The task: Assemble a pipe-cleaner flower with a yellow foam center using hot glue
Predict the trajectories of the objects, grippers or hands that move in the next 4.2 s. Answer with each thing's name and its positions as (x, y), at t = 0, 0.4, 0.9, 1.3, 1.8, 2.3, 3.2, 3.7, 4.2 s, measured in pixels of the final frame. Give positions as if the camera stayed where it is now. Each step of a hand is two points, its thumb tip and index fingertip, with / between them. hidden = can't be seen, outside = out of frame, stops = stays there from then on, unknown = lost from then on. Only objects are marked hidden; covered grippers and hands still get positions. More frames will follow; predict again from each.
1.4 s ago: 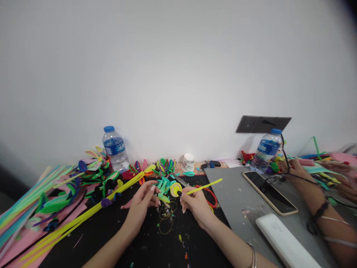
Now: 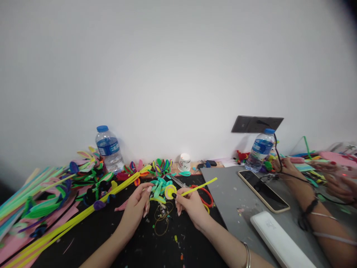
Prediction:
yellow pipe cleaner with coiled end: (171, 192) (170, 192) (170, 194) (166, 203) (174, 194) (176, 193) (175, 191) (185, 177) (182, 180)
left hand: (152, 188)/(153, 186) (155, 191)/(154, 186) (155, 190)/(155, 185) (158, 192)/(160, 187) (158, 192)/(158, 189) (164, 203)/(167, 195) (155, 188)/(153, 195) (153, 188)/(150, 196) (152, 187)/(151, 186)
right hand: (173, 195)/(177, 199) (173, 195)/(176, 198) (172, 197)/(174, 197) (170, 206)/(173, 204) (176, 197)/(173, 196) (178, 198)/(172, 195) (178, 194)/(178, 195) (186, 181)/(189, 183) (183, 184)/(185, 187)

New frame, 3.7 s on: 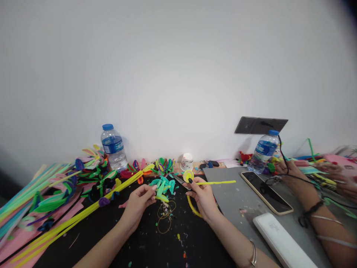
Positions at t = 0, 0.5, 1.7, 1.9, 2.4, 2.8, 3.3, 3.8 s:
yellow pipe cleaner with coiled end: (189, 176) (185, 179) (180, 186) (180, 186) (178, 188) (175, 192) stops
left hand: (157, 186)/(154, 194) (156, 185)/(154, 184) (160, 190)/(155, 199) (159, 190)/(152, 204) (162, 196)/(157, 202) (164, 195)/(165, 191) (163, 193)/(162, 195) (161, 191)/(163, 192)
right hand: (190, 181)/(192, 183) (186, 183)/(189, 186) (182, 189)/(183, 192) (181, 190)/(183, 192) (181, 192)/(182, 194) (179, 195)/(180, 200) stops

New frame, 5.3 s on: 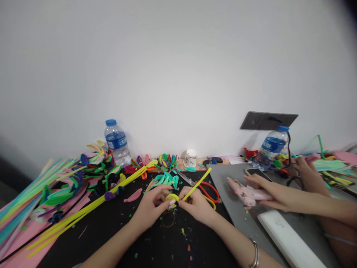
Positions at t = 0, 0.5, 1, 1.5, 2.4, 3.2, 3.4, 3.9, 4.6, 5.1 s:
pink hot glue gun: (245, 194) (245, 194) (245, 194) (245, 194) (245, 194) (234, 193) (229, 178) (193, 192) stops
left hand: (172, 201)/(173, 190) (172, 199)/(172, 191) (172, 200)/(173, 194) (173, 200)/(173, 200) (173, 196)/(169, 197) (171, 195)/(167, 195) (171, 196)/(167, 195) (172, 195)/(169, 191) stops
right hand: (179, 203)/(179, 205) (179, 199)/(183, 204) (186, 197)/(187, 203) (188, 197)/(189, 203) (225, 180)/(220, 176) (246, 196)/(239, 187) (235, 186)/(232, 177) (199, 197)/(199, 200) (196, 199)/(198, 205) (197, 197)/(198, 201)

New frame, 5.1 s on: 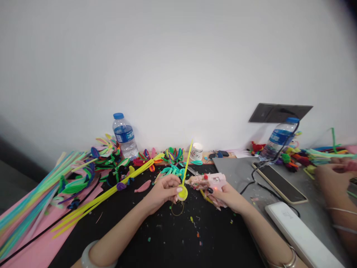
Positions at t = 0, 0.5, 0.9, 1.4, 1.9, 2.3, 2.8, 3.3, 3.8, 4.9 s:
right hand: (207, 189)/(207, 192) (208, 187)/(209, 193) (209, 189)/(208, 193) (205, 192)/(202, 193) (205, 193)/(200, 190) (205, 194)/(200, 192) (206, 193)/(201, 194) stops

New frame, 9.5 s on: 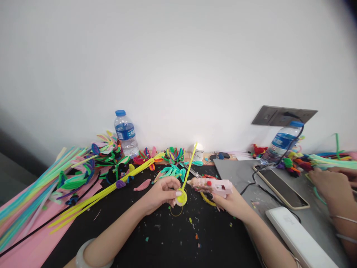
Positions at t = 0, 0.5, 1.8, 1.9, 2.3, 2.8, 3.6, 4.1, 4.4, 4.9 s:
yellow pipe cleaner with coiled end: (181, 197) (181, 197) (179, 185) (179, 186) (185, 199) (185, 196) (182, 185) stops
pink hot glue gun: (214, 185) (213, 188) (218, 168) (223, 171) (230, 178) stops
left hand: (183, 193)/(179, 189) (183, 193)/(179, 189) (179, 182)/(174, 176) (180, 184)/(176, 178) (185, 197)/(183, 192) (185, 193)/(183, 189) (181, 183)/(178, 178) (181, 181)/(178, 177) (180, 180)/(178, 177) (182, 183)/(179, 178)
right hand: (209, 194)/(209, 194) (207, 197)/(202, 194) (224, 178)/(223, 169) (228, 179)/(228, 172) (217, 176)/(213, 170) (209, 183)/(209, 187) (205, 187)/(205, 196) (203, 191)/(205, 199) (199, 195)/(202, 204) (194, 200)/(200, 209)

